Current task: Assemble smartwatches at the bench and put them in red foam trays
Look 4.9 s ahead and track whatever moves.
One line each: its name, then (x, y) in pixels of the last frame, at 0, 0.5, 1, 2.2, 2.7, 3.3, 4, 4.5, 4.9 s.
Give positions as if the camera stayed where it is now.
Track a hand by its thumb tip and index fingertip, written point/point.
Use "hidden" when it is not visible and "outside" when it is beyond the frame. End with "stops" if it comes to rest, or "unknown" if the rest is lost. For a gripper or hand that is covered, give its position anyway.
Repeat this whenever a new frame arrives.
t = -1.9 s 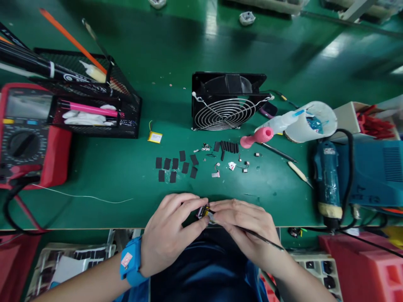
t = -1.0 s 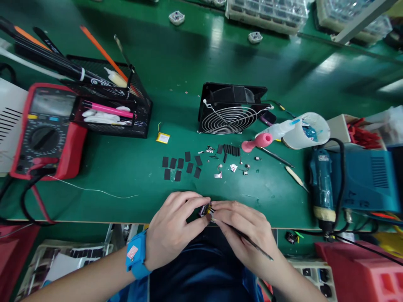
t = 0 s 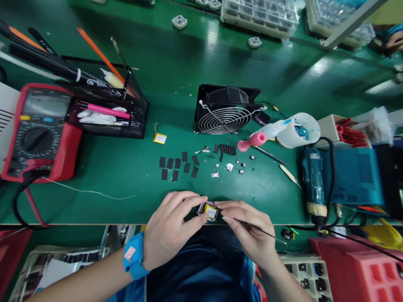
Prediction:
small smartwatch body: (208, 211) (214, 211) (220, 214) (222, 217) (216, 210) stops
black tweezers: (249, 225) (254, 225) (258, 225) (270, 239) (260, 241) (260, 237) (262, 236) (261, 230) (260, 229)
left hand: (204, 214)/(208, 211) (204, 216)/(211, 208) (207, 217)/(214, 209) (215, 223)/(220, 222) (208, 216)/(218, 213) stops
right hand: (225, 218)/(220, 218) (227, 217)/(220, 217) (234, 217)/(224, 218) (243, 227)/(232, 230) (232, 231)/(223, 221) (234, 227)/(224, 222) (235, 224)/(226, 222) (235, 223)/(226, 222) (235, 221)/(227, 221)

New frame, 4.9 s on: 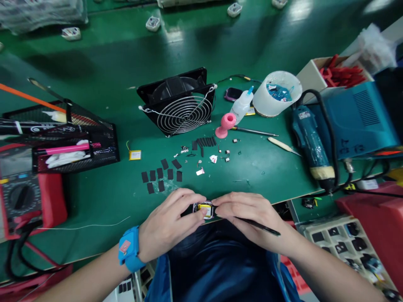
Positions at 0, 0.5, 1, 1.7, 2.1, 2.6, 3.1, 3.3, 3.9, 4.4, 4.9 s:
small smartwatch body: (204, 210) (205, 210) (205, 210) (209, 217) (209, 217) (206, 215) (234, 250) (246, 262) (210, 215) (209, 210) (210, 210)
black tweezers: (247, 221) (246, 213) (249, 201) (249, 226) (248, 224) (257, 208) (265, 195) stops
left hand: (201, 216)/(210, 212) (200, 215)/(211, 212) (201, 218)/(209, 217) (204, 222)/(206, 223) (204, 222)/(206, 223) (206, 218)/(208, 211) (222, 250)/(224, 230) (240, 276)/(231, 234) (214, 218)/(212, 204) (209, 216)/(211, 203) (205, 215)/(211, 203)
right hand: (224, 218)/(214, 221) (223, 214)/(214, 218) (230, 206)/(225, 209) (231, 228)/(220, 231) (231, 225)/(220, 227) (237, 192)/(243, 197) (247, 263)/(247, 256) (252, 269)/(252, 258) (240, 248)/(234, 236) (228, 246)/(218, 242) (223, 249)/(213, 243)

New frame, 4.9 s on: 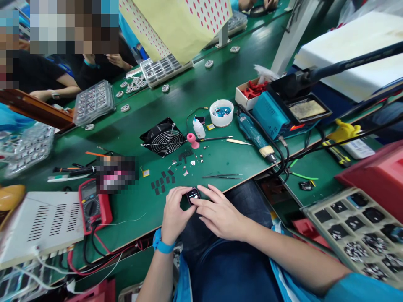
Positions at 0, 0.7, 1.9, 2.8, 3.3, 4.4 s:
small smartwatch body: (193, 196) (193, 196) (211, 224) (214, 230) (215, 228) (193, 199)
left hand: (191, 201)/(192, 190) (196, 199)/(193, 190) (223, 240)/(212, 210) (223, 245)/(218, 215) (224, 243)/(219, 213) (198, 204)/(194, 193)
right hand: (202, 217)/(195, 215) (205, 213)/(199, 212) (222, 226)/(216, 215) (224, 240)/(217, 218) (226, 238)/(219, 218) (204, 219)/(199, 217)

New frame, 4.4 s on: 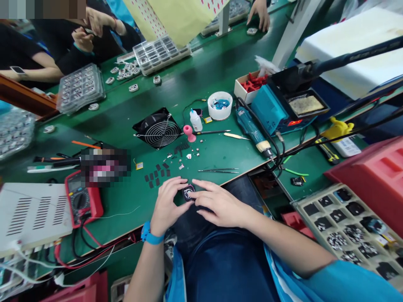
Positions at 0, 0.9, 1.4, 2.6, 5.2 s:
left hand: (193, 198)/(189, 186) (191, 198)/(189, 187) (191, 198)/(189, 187) (188, 199)/(189, 188) (92, 76)/(91, 78)
right hand: (199, 212)/(194, 210) (200, 209)/(196, 205) (199, 208)/(193, 202) (197, 218)/(197, 219) unknown

